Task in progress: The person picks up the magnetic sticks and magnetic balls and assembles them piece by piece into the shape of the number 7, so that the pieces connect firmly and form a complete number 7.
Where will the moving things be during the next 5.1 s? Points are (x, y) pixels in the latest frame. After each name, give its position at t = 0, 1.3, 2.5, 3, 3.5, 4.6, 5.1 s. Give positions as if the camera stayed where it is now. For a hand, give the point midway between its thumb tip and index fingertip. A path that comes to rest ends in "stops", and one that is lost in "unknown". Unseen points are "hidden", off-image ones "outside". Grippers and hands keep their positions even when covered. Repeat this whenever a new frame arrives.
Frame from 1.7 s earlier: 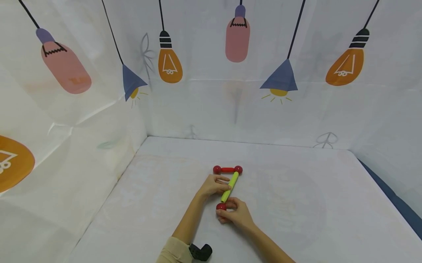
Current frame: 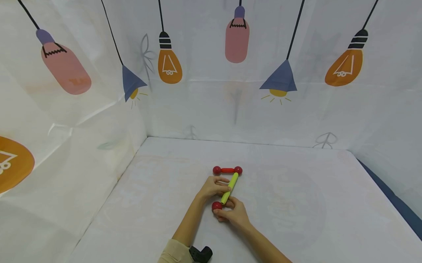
right hand: (219, 206) (224, 199) (209, 212) (209, 212) (213, 213) (216, 215) (218, 216)

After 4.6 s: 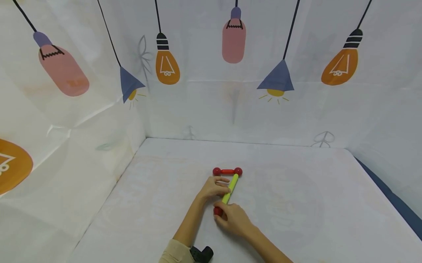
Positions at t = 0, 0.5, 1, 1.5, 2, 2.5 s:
left hand: (231, 188) (232, 189) (230, 188) (218, 174) stops

